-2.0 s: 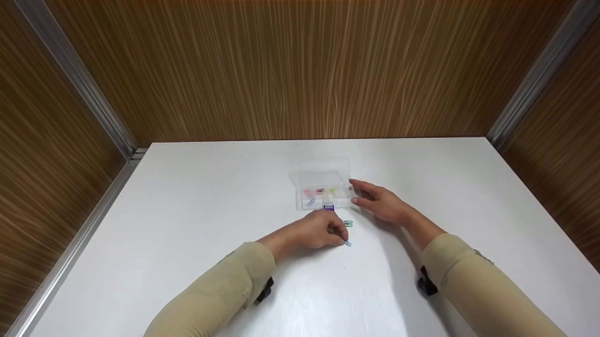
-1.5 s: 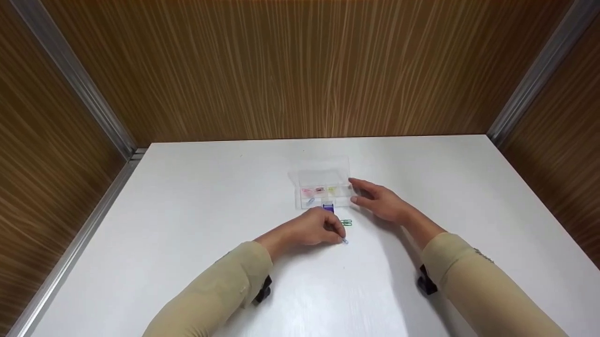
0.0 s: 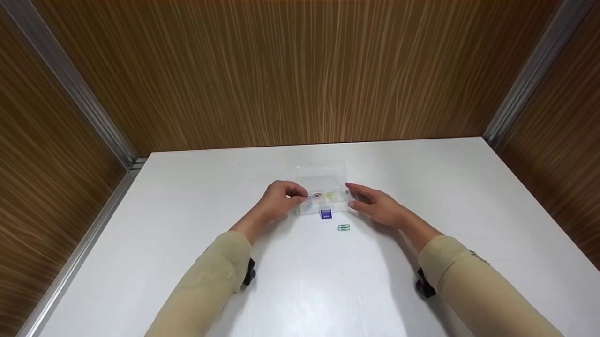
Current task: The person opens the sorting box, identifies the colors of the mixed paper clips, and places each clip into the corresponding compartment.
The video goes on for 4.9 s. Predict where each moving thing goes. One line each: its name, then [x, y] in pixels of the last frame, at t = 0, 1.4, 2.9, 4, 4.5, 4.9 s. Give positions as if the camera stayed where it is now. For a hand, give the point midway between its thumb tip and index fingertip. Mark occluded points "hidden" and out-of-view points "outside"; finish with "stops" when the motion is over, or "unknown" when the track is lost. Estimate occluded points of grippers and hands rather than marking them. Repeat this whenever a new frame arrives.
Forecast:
green paper clip: [343, 229] [343, 229] [343, 230] [342, 239] stops
left hand: [311, 195] [340, 226] [345, 232] [346, 236] stops

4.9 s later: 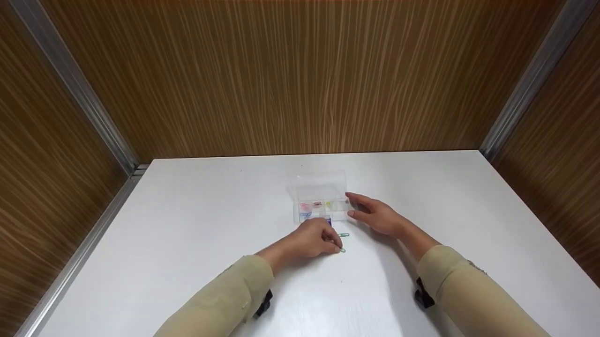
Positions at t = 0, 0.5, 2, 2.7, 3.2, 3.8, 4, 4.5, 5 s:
green paper clip: [341, 250] [339, 249] [335, 200] [332, 215] stops
left hand: [345, 248] [343, 245] [336, 196] [337, 203] [344, 217] [348, 232] [347, 231] [349, 234] [349, 237]

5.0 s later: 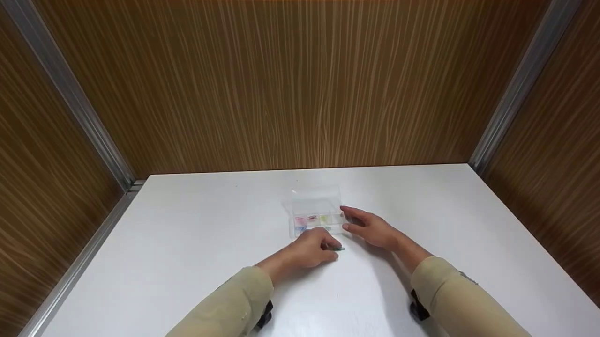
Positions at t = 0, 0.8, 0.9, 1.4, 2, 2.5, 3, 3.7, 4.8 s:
green paper clip: [339, 249] [339, 255] [339, 255] [339, 258] [339, 258] [339, 257] [336, 248] [331, 218] [327, 225]
left hand: [343, 250] [343, 254] [342, 254] [342, 255] [342, 256] [342, 254] [339, 246] [334, 215] [331, 214]

